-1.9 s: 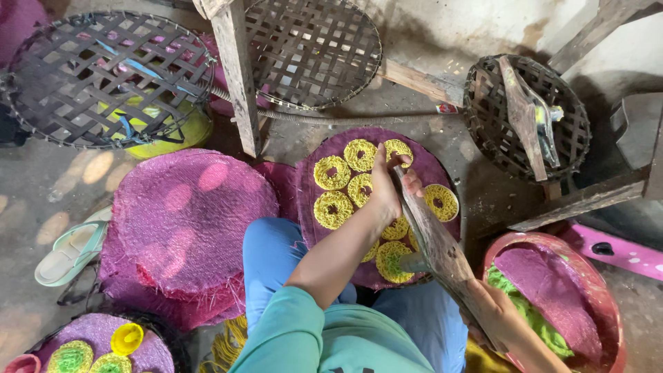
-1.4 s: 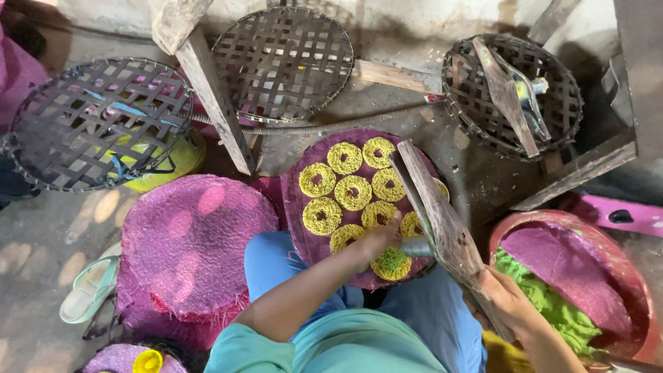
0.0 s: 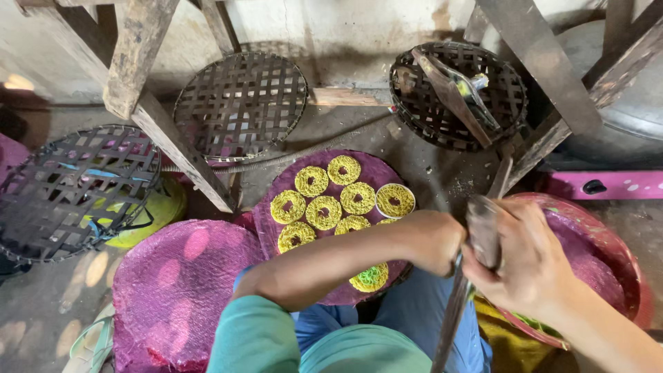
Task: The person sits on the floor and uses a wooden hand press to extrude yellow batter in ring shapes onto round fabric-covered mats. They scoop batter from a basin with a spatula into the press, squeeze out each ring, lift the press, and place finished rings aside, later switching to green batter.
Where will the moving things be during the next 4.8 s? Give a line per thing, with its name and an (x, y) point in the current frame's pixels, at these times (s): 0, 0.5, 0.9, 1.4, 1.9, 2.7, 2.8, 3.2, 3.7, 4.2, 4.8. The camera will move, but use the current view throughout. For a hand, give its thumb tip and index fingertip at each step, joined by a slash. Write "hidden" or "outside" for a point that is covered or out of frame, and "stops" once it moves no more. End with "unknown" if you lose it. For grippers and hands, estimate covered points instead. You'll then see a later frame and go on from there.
wooden press barrel half with metal cylinder: (468, 264) (432, 261) (411, 204) (430, 222) (429, 236) (435, 246) (435, 246) (441, 248) (443, 246) (428, 243) (440, 238)
wooden press plunger half: (484, 236) (601, 331) (556, 252) (482, 250) (474, 260) (477, 265) (475, 265) (481, 264) (483, 266) (471, 269) (470, 276)
dark spatula: hidden hidden hidden (583, 327) (614, 315) (592, 310) (592, 310) (592, 310) (592, 310) (592, 310) (576, 318)
left hand: (449, 266)/(460, 257) (413, 271)/(419, 254) (453, 238)/(455, 211) (453, 232)/(454, 218) (446, 238)/(451, 232) (452, 258)/(455, 237) (452, 258)/(455, 237) (459, 266)/(464, 236) (458, 251)/(463, 234) (447, 261)/(452, 235) (448, 254)/(450, 228)
right hand: (475, 251)/(488, 219) (577, 310)/(614, 263) (587, 298)/(612, 272) (607, 326)/(613, 333) (579, 308)/(568, 299) (534, 308)/(534, 312) (535, 307)/(536, 311) (528, 307)/(529, 310) (510, 277)/(509, 278) (488, 263)/(497, 246) (550, 307)/(555, 311)

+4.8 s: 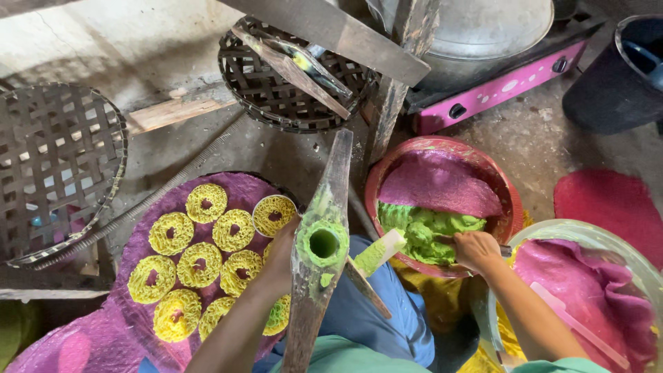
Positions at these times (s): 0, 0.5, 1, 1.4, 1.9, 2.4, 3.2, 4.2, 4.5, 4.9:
wooden press barrel half with metal cylinder: (322, 245) (331, 216) (368, 234) (351, 222) (358, 229) (319, 205) (345, 211) (337, 196) (290, 184) (304, 202)
wooden press plunger half: (363, 271) (353, 261) (381, 265) (366, 266) (375, 296) (344, 256) (366, 243) (376, 236) (352, 225) (348, 241)
dark spatula: (471, 245) (488, 237) (485, 201) (425, 243) (434, 223) (462, 199) (420, 215) (408, 183) (368, 250) (377, 213)
left hand: (336, 258)/(329, 229) (339, 225)/(328, 198) (363, 233)/(363, 211) (351, 211)/(347, 199) (352, 217)/(347, 202) (330, 201)/(326, 182) (349, 217)/(339, 190) (342, 190)/(333, 175) (285, 163)/(301, 166) (321, 197)/(311, 176)
right hand: (451, 242)/(456, 242) (487, 243)/(477, 231) (479, 216)/(462, 179) (462, 232)/(435, 214) (418, 226)/(418, 202) (477, 221)/(477, 182) (391, 224)/(373, 199) (413, 193)/(426, 175) (368, 241)/(382, 224) (378, 218)/(392, 205)

